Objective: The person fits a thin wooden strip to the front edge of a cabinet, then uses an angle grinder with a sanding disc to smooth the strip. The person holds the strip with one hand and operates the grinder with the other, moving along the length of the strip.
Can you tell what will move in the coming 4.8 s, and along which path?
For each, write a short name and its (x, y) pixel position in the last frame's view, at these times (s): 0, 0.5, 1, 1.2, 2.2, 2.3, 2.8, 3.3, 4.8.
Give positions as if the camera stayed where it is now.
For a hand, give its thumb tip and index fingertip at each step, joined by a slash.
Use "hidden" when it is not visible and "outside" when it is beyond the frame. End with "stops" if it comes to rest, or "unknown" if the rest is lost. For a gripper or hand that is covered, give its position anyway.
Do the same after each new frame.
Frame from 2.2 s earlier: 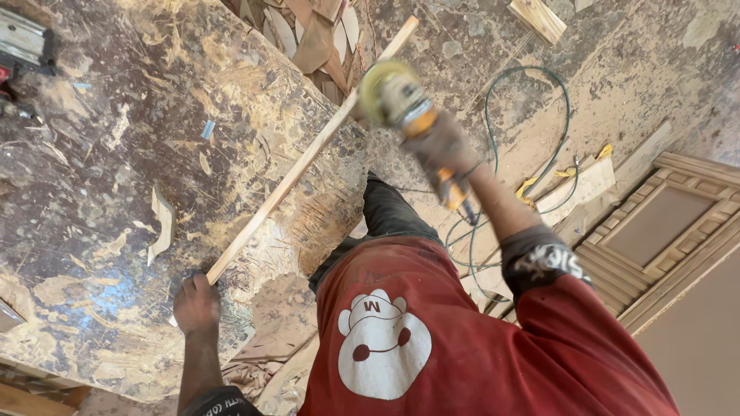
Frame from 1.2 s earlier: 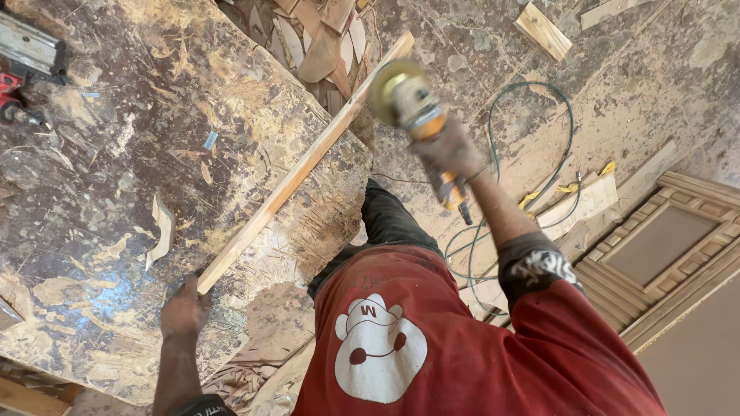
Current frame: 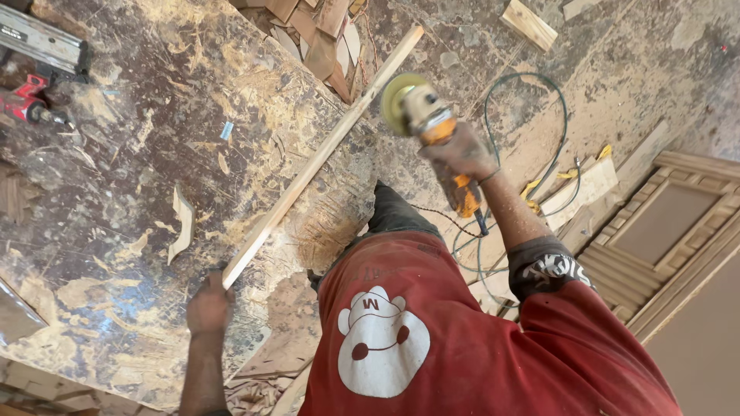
long thin wooden strip: (313, 169) (304, 180) (313, 166) (315, 163) (305, 166) (305, 169) (298, 172) (304, 167) (311, 176)
orange angle grinder with sanding disc: (437, 135) (365, 193) (464, 81) (420, 126) (331, 223) (317, 238) (396, 157) (322, 229) (421, 126)
left hand: (229, 286)/(216, 277) (218, 290)/(211, 280) (221, 291)/(212, 282) (222, 288)/(214, 278) (232, 252)/(230, 249) (233, 253)/(230, 249) (239, 255)/(229, 244) (236, 268)/(223, 259) (231, 272)/(225, 256)
right hand: (424, 154)/(428, 140) (365, 215)/(373, 192) (444, 92)/(450, 79) (407, 146)/(410, 129) (325, 248)/(330, 231) (312, 263)/(318, 240) (377, 169)/(380, 157) (322, 254)/(332, 222) (403, 140)/(409, 127)

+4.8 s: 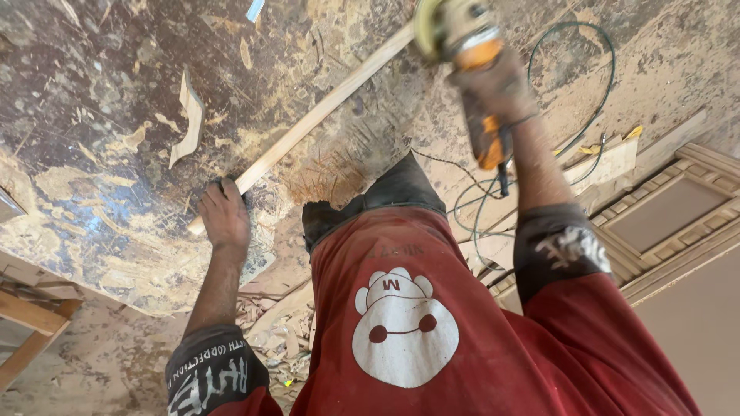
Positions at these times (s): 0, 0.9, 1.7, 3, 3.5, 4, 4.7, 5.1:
long thin wooden strip: (330, 104) (337, 87) (329, 84) (326, 89) (345, 50) (69, 153) (299, 132) (301, 136)
orange angle grinder with sanding disc: (476, 65) outside (546, 59) (590, 19) (565, 88) (538, 84) (506, 146) (448, 147)
left hand: (229, 198)/(224, 179) (223, 205)/(210, 186) (248, 167)/(238, 149) (279, 157)/(261, 136) (380, 15)/outside outside (276, 196)/(262, 195) (274, 201)/(265, 199)
right hand: (451, 79)/(461, 64) (523, 9)/outside (524, 76)/(531, 63) (569, 22)/(578, 5) (555, 81)/(563, 64) (532, 81)/(539, 61) (491, 148)/(497, 130) (429, 162)/(434, 145)

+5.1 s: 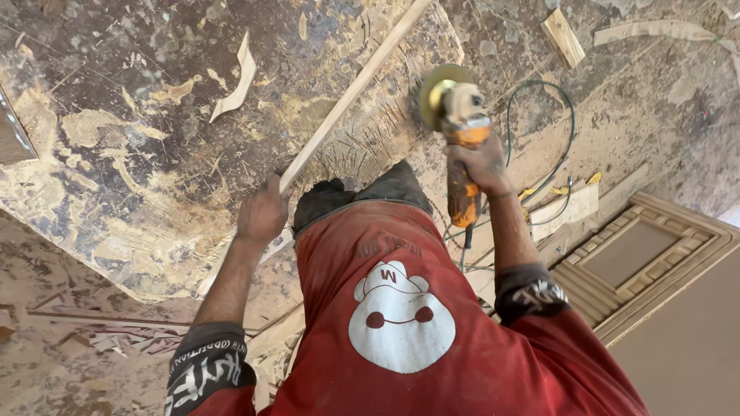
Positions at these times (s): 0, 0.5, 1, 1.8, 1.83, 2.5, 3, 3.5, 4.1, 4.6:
long thin wooden strip: (324, 131) (314, 145) (314, 145) (315, 139) (316, 138) (308, 149) (319, 138) (321, 139) (313, 146) (315, 139)
orange angle grinder with sanding disc: (465, 139) (374, 144) (449, 49) (411, 91) (412, 89) (365, 145) (464, 51) (430, 85) (360, 151) (425, 88)
left hand: (289, 191)/(279, 190) (283, 196)/(267, 197) (280, 204)/(261, 203) (277, 206)/(263, 204) (277, 206)/(263, 203) (285, 198)/(271, 192) (281, 197)/(271, 193) (281, 198)/(265, 200) (282, 194)/(266, 196) (285, 187)/(269, 187)
right hand: (447, 151)/(451, 138) (369, 169)/(377, 143) (427, 64)/(429, 43) (406, 113)/(408, 92) (403, 118)/(406, 93) (368, 167)/(372, 140) (444, 66)/(448, 60) (419, 98)/(434, 86) (363, 173)/(366, 154) (410, 110)/(417, 103)

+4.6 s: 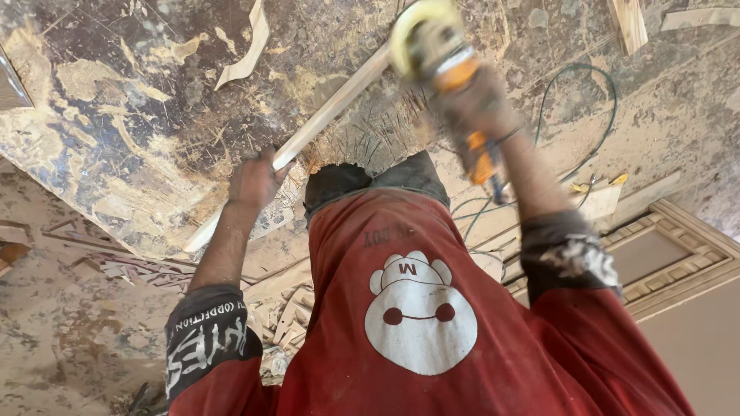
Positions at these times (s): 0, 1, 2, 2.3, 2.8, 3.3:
long thin wooden strip: (327, 113) (319, 109) (319, 106) (322, 101) (341, 100) (330, 107)
orange angle grinder with sanding disc: (454, 79) (385, 127) (417, 93) outside (506, 95) (408, 121)
left hand: (291, 163)/(275, 159) (282, 170)/(275, 166) (270, 174)/(269, 169) (277, 170)/(269, 162) (283, 165)/(268, 156) (278, 162)/(267, 157)
right hand: (434, 102)/(443, 94) (383, 153)/(390, 127) (411, 114)/(420, 95) outside (484, 111)/(490, 100) (399, 150)/(409, 128)

